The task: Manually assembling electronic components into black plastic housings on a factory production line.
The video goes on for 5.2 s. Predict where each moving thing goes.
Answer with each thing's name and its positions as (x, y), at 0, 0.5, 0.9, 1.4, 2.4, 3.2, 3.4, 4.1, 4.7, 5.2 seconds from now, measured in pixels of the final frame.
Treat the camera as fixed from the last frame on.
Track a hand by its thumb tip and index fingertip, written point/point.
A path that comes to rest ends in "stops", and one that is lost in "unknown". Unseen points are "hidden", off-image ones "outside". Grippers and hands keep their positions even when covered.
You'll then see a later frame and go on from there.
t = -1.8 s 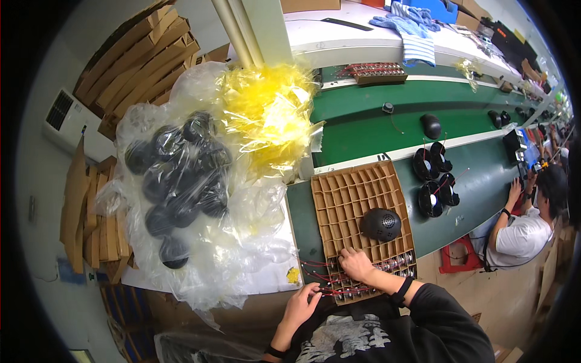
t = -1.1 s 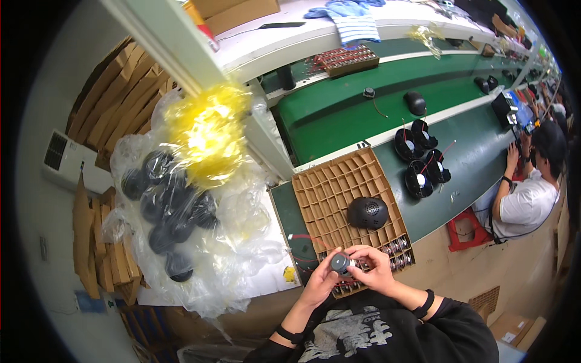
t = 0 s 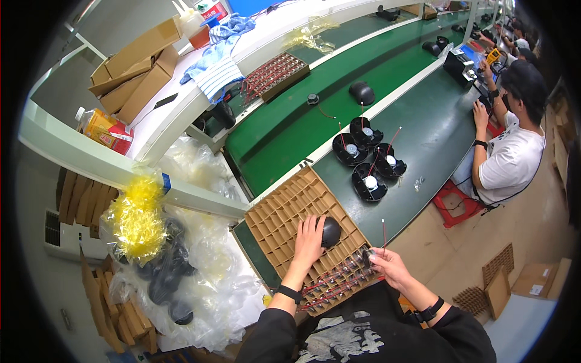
black housing half with grille: (328, 232) (279, 291) (251, 329) (243, 331) (266, 337) (243, 334) (239, 336) (238, 338) (248, 336) (256, 333)
small speaker with red wire: (368, 260) (295, 289) outside (187, 362) (213, 337) (179, 359) (186, 356) (191, 355) (198, 356) (228, 346)
left hand: (324, 245)/(321, 217) (252, 301)/(290, 269) (228, 335)/(275, 306) (248, 346)/(265, 305) (246, 313)/(287, 309) (241, 329)/(276, 304) (240, 328)/(276, 306) (242, 324)/(277, 303) (248, 320)/(285, 304) (257, 314)/(295, 298)
right hand: (372, 257)/(369, 252) (333, 273)/(326, 256) (267, 345)/(248, 333) (265, 343)/(247, 333) (272, 301)/(270, 289) (261, 344)/(242, 325) (266, 343)/(248, 324) (267, 338)/(253, 324) (274, 338)/(260, 324) (295, 324)/(278, 306)

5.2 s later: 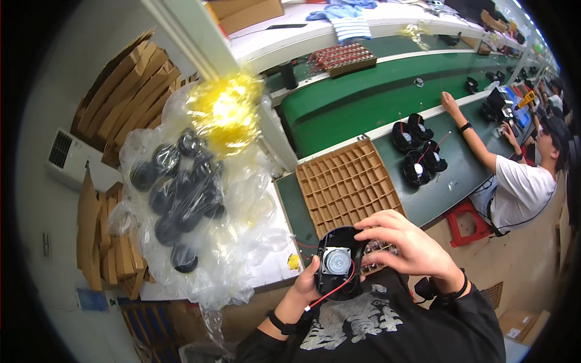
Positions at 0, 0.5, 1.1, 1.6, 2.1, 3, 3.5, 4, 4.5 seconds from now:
black housing half with grille: (340, 263) (408, 237) (449, 157) stops
small speaker with red wire: (337, 261) (386, 248) (451, 163) hidden hidden (454, 156) stops
black housing half with grille: hidden hidden hidden hidden hidden (278, 261) (284, 245) (282, 227) (243, 244)
plain black housing half: hidden hidden hidden hidden hidden (280, 288) (290, 272) (289, 252) (256, 270)
strip of yellowish clear tape: hidden hidden hidden hidden hidden hidden (295, 245) (286, 235) (231, 119)
left hand: (315, 256)/(351, 248) (353, 242)/(373, 245) (277, 267)/(278, 262) (217, 275)/(207, 271) (202, 258)/(198, 256) (247, 277)/(255, 254) (286, 267)/(270, 248) (276, 229)/(268, 221) (231, 263)/(226, 243)
right hand: (371, 261)/(361, 238) (409, 229)/(406, 227) (459, 169)/(456, 171) (452, 157)/(448, 161) (456, 205)/(455, 205) (299, 287)/(284, 232) (301, 255)/(311, 249) (302, 251)/(298, 248) (238, 126)/(255, 125)

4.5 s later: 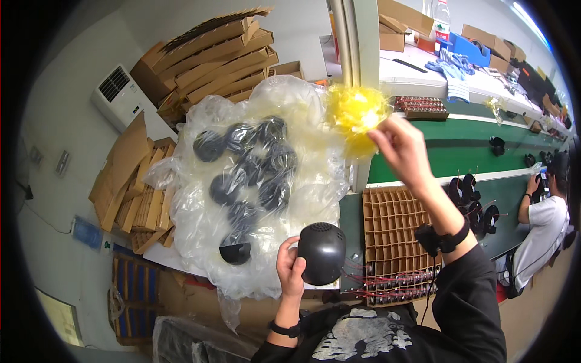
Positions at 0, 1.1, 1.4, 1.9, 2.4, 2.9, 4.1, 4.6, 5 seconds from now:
black housing half with grille: (322, 241) (431, 222) (412, 248) (412, 248) (412, 248) (412, 248) (410, 251) (334, 301) (313, 310)
plain black housing half: (321, 270) (406, 276) (369, 269) (254, 279) (312, 254) (412, 191) (439, 156) stops
left hand: (302, 257)/(295, 237) (349, 254)/(364, 266) (324, 249)/(337, 258) (229, 272)/(240, 266) (280, 250)/(292, 241) (353, 250)/(354, 245) (347, 264)/(353, 259) (313, 278)/(352, 278) (288, 293)/(322, 286)
right hand: (377, 136)/(391, 141) (433, 220)/(436, 207) (397, 274)/(394, 238) (393, 157)/(407, 146) (364, 147)/(403, 98) (397, 221)/(402, 192) (412, 257)/(412, 241) (368, 295)/(376, 299) (371, 278)/(374, 268)

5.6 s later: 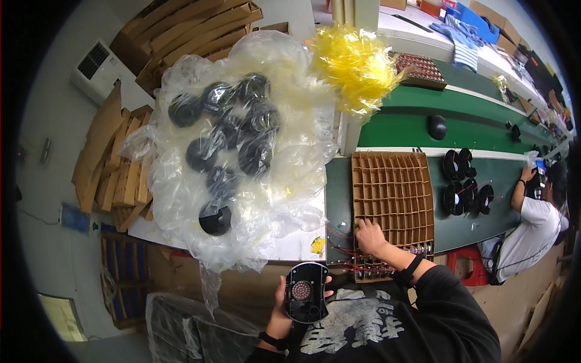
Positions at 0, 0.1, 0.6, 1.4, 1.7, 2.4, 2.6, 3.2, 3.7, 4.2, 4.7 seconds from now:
black housing half with grille: (306, 292) (306, 291) (322, 284) (354, 266) (363, 270) (370, 271) (381, 270) (449, 267) (498, 206) (482, 194) (487, 198)
small speaker with red wire: (360, 231) (361, 230) (391, 228) (378, 266) (358, 272) (365, 270) (379, 268) (437, 266) (465, 212) (478, 200) hidden
right hand: (362, 238)/(363, 233) (366, 239)/(368, 232) (419, 229)/(428, 216) (381, 280)/(382, 254) (357, 286)/(354, 267) (363, 288)/(359, 267) (371, 283)/(368, 265) (433, 252)/(430, 236) (476, 223)/(473, 224) (479, 210)/(474, 213) (483, 218)/(481, 216)

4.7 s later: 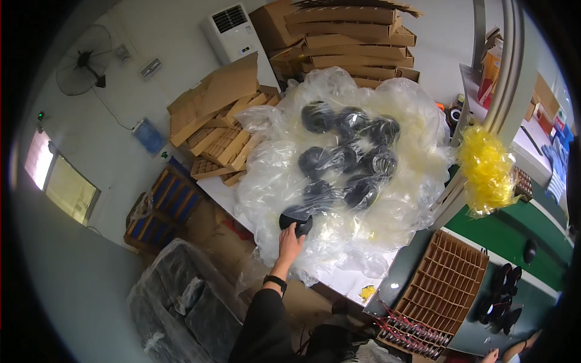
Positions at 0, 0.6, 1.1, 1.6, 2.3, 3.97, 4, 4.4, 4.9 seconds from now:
black housing half with grille: (296, 216) (322, 249) (420, 293) (453, 298) (429, 289) (402, 269) (402, 269) (405, 267) (406, 272)
plain black housing half: (298, 228) (312, 272) (401, 319) (431, 320) (411, 314) (386, 296) (386, 296) (390, 293) (390, 299)
left hand: (302, 234)/(296, 224) (296, 241)/(302, 252) (393, 269)/(399, 272) (425, 283)/(438, 287) (414, 311)/(414, 287) (386, 283)/(387, 266) (388, 284)/(389, 267) (400, 292)/(399, 274) (397, 293)/(396, 274)
right hand: (497, 338)/(496, 336) (418, 319)/(429, 298) (415, 322)/(438, 284) (431, 322)/(460, 332) (428, 311)/(435, 315) (406, 304)/(413, 309) (407, 303)/(414, 308) (411, 299)/(409, 304) (411, 308)/(418, 310)

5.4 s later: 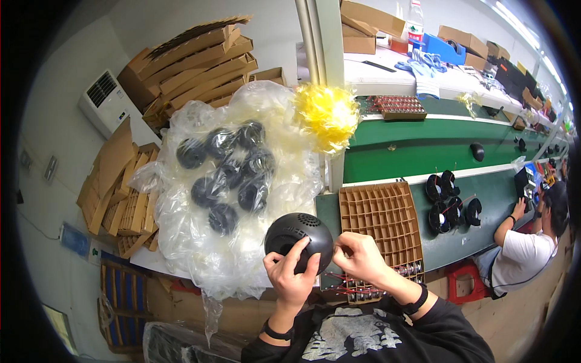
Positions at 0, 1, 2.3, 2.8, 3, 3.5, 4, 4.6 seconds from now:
black housing half with grille: (300, 232) (270, 254) (378, 249) (402, 220) (396, 236) stops
plain black housing half: (306, 260) (275, 279) (336, 295) (345, 287) (328, 283) (236, 282) (301, 254) (397, 170)
strip of yellowish clear tape: hidden hidden hidden hidden (365, 258) (375, 170) hidden hidden
left hand: (316, 254)/(304, 240) (254, 263)/(250, 253) (305, 257)/(330, 254) (315, 255)/(325, 272) (305, 250)/(313, 263) (221, 276)/(228, 273) (276, 254)/(286, 241) (335, 253)/(340, 250)
right hand: (337, 250)/(339, 250) (366, 124)/(372, 127) (393, 261)/(371, 225) (401, 219)/(412, 209) (381, 248)/(384, 222) (384, 162)/(392, 161) (348, 181)/(365, 143) (396, 182)/(405, 162)

